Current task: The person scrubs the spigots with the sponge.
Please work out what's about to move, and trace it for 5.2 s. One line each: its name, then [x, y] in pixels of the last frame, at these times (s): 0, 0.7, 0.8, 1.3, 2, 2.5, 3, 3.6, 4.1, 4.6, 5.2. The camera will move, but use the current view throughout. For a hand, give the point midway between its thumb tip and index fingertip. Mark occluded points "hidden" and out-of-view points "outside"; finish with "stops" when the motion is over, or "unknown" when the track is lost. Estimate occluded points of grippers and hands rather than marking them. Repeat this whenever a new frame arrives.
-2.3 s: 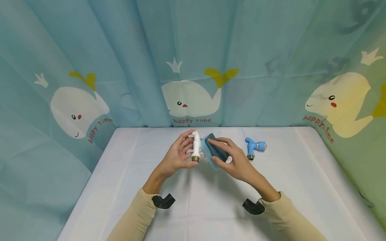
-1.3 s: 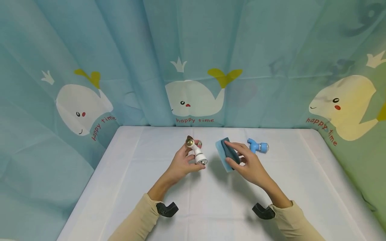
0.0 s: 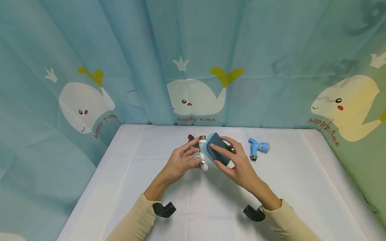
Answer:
blue sponge with dark scouring pad: [217, 149] [213, 144] [216, 139] [218, 142] [218, 146] [218, 152] [227, 151] [218, 151] [221, 149] [219, 149] [221, 143]
left hand: [201, 149] [204, 151] [204, 151] [206, 158] [203, 152] [197, 142] [200, 147] [203, 148] [202, 150] [201, 148] [197, 147]
right hand: [212, 155] [211, 152] [211, 150] [215, 143] [216, 150] [215, 155] [225, 152] [219, 156] [217, 155] [216, 153] [215, 148]

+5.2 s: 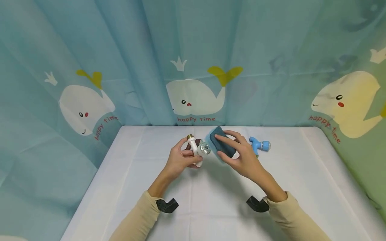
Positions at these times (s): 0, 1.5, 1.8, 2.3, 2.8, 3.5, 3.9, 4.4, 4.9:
white spigot: [197, 149] [201, 155] [202, 160] [198, 153] [196, 153] [202, 154] [217, 146] [233, 141] [226, 144]
brown spigot: [192, 144] [192, 144] [192, 144] [192, 144] [192, 144] [192, 144] [192, 144] [192, 144] [199, 140]
blue sponge with dark scouring pad: [221, 143] [231, 150] [237, 152] [236, 153] [230, 153] [220, 147] [254, 145] [277, 154] [282, 160]
left hand: [197, 147] [198, 147] [197, 158] [202, 151] [200, 146] [209, 154] [225, 146] [234, 145] [199, 138]
right hand: [215, 147] [230, 151] [236, 151] [235, 153] [229, 154] [217, 153] [251, 142] [277, 148] [283, 155]

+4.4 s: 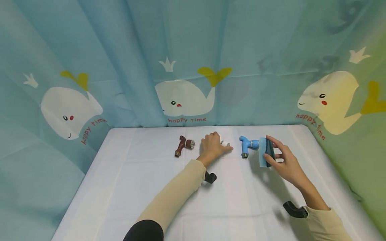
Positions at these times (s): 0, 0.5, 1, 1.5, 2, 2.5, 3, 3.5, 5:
brown spigot: [183, 144] [189, 142] [193, 141] [188, 153] [188, 154] [193, 151] [188, 143] [183, 138] [190, 144]
blue sponge with dark scouring pad: [266, 152] [271, 158] [251, 156] [210, 143] [208, 143] [212, 135] [205, 145] [208, 147] [205, 146]
left hand: [225, 144] [190, 138] [195, 140] [199, 150] [200, 152] [198, 150] [193, 142] [186, 139] [188, 146]
right hand: [266, 146] [272, 153] [250, 152] [207, 150] [206, 149] [207, 143] [204, 146] stops

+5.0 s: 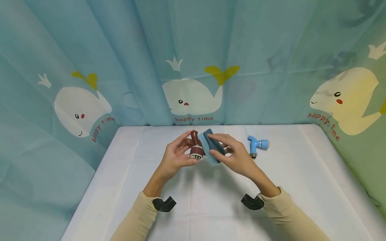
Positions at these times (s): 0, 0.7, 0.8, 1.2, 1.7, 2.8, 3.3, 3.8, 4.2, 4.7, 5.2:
brown spigot: [196, 146] [196, 141] [195, 141] [193, 139] [195, 148] [195, 150] [195, 153] [197, 155] [196, 156] [199, 154] [193, 153]
blue sponge with dark scouring pad: [212, 146] [212, 145] [212, 145] [207, 149] [214, 145] [207, 145] [210, 141] [212, 141] [210, 143] [215, 139] [226, 140]
left hand: [195, 146] [194, 142] [193, 141] [190, 140] [194, 148] [194, 148] [197, 150] [201, 153] [201, 152] [201, 153] [193, 145]
right hand: [210, 146] [218, 137] [218, 136] [213, 138] [208, 143] [206, 148] [207, 149] [207, 151] [206, 151] [211, 147] [222, 144]

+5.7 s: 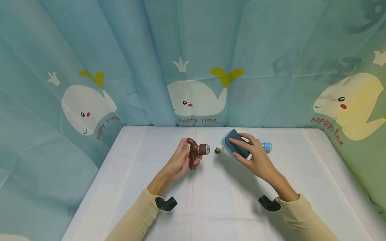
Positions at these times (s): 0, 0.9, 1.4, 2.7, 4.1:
brown spigot: [195, 152] [200, 146] [197, 145] [203, 153] [202, 154]
blue sponge with dark scouring pad: [236, 145] [217, 153] [213, 153] [219, 146] [221, 146]
left hand: [191, 143] [202, 149] [198, 147] [203, 157] [197, 161]
right hand: [232, 148] [216, 153] [210, 154] [215, 147] [218, 145]

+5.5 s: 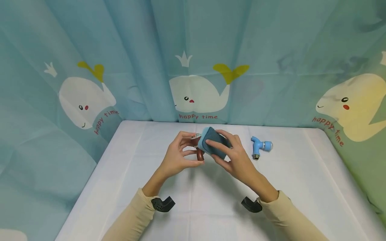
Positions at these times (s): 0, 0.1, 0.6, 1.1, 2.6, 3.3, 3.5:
blue sponge with dark scouring pad: [213, 143] [213, 143] [213, 140] [212, 144] [224, 139] [228, 142] [227, 143]
right hand: [208, 151] [208, 151] [208, 150] [212, 147] [223, 138] [227, 141] [227, 142]

